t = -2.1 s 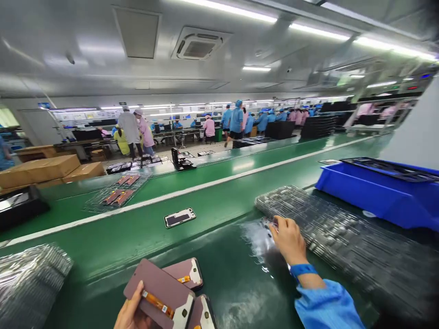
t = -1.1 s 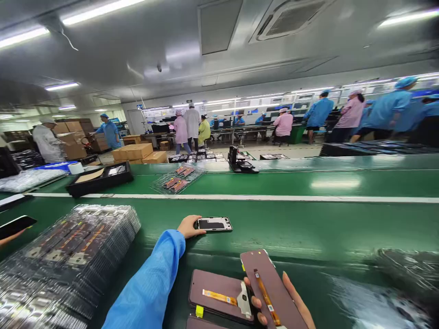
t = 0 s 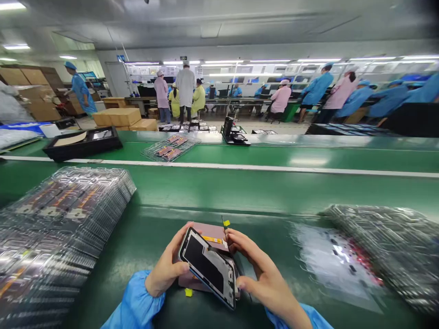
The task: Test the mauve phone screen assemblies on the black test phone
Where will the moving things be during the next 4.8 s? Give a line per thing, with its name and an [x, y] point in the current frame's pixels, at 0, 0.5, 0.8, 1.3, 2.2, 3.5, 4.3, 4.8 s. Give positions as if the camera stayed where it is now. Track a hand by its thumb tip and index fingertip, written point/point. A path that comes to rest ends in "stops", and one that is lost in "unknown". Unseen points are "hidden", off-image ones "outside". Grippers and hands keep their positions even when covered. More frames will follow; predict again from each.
mauve phone screen assembly: [229, 250] [221, 253] [215, 259] [211, 263] [215, 267] [207, 267] [210, 225] [210, 226]
black and white phone frame: [208, 267] [206, 271] [199, 265] [196, 263] [196, 261] hidden hidden hidden
left hand: [186, 266]/[192, 224] [187, 269]/[193, 226] [196, 275]/[198, 229] [201, 284]/[200, 231] [202, 288]/[202, 233] [185, 238]/[194, 236] [209, 259]/[201, 272] [205, 256]/[198, 270]
right hand: [238, 282]/[227, 237] [226, 286]/[221, 245] [216, 290]/[212, 248] [211, 292]/[209, 253] [212, 294]/[208, 255] [222, 275]/[215, 245] [228, 247]/[218, 245] [230, 248]/[217, 245]

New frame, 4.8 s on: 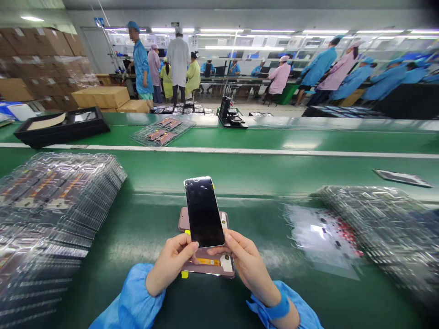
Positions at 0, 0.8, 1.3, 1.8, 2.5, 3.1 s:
mauve phone screen assembly: [204, 213] [205, 213] [192, 232] [190, 233] [193, 240] [193, 241]
left hand: [199, 243]/[192, 256] [199, 244]/[193, 258] [179, 222]/[187, 216] [179, 224]/[187, 221] [180, 226]/[189, 223] [179, 226]/[188, 224]
right hand: [226, 234]/[212, 231] [227, 235]/[212, 233] [211, 251]/[204, 256] [207, 257]/[206, 266] [207, 264]/[215, 275] [208, 267]/[209, 276]

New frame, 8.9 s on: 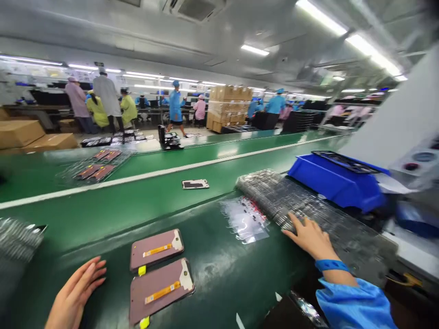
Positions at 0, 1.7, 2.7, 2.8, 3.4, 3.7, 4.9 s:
mauve phone screen assembly: hidden [113, 321] [176, 285] [175, 284] [167, 287] [161, 283] [195, 254]
clear protective film: hidden hidden [174, 243] [174, 244] [160, 279] [169, 303] hidden
left hand: [98, 266]/[102, 260] [101, 308]/[115, 296] [171, 274]/[177, 263] [173, 276]/[179, 267] [160, 262]/[172, 266] [161, 251]/[165, 258] [178, 227]/[187, 237]
right hand: [285, 227]/[291, 213] [172, 262]/[163, 250] [172, 243]/[175, 248] [172, 242]/[172, 245] [170, 290]/[160, 292] [179, 324]/[170, 328] [196, 232]/[181, 264]

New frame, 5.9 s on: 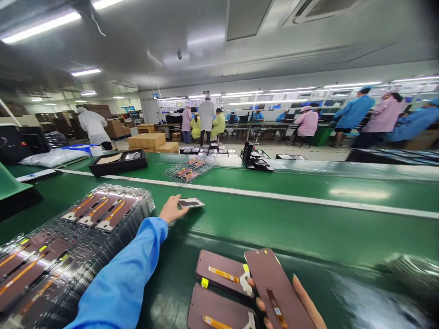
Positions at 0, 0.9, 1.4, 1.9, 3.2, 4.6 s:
mauve phone screen assembly: [276, 291] [253, 299] [242, 292] [229, 305] [233, 310] [214, 289]
black and white phone frame: [191, 203] [230, 301] [221, 290] [202, 278] [207, 275] hidden
left hand: [186, 205]/[182, 196] [206, 310]/[218, 261] [208, 314]/[217, 262] outside/[221, 266] outside/[224, 268] [194, 251]/[209, 252]
right hand: [283, 279]/[254, 285] [262, 328]/[260, 273] outside/[239, 281] outside/[226, 288] outside/[224, 290] [237, 305]/[222, 304]

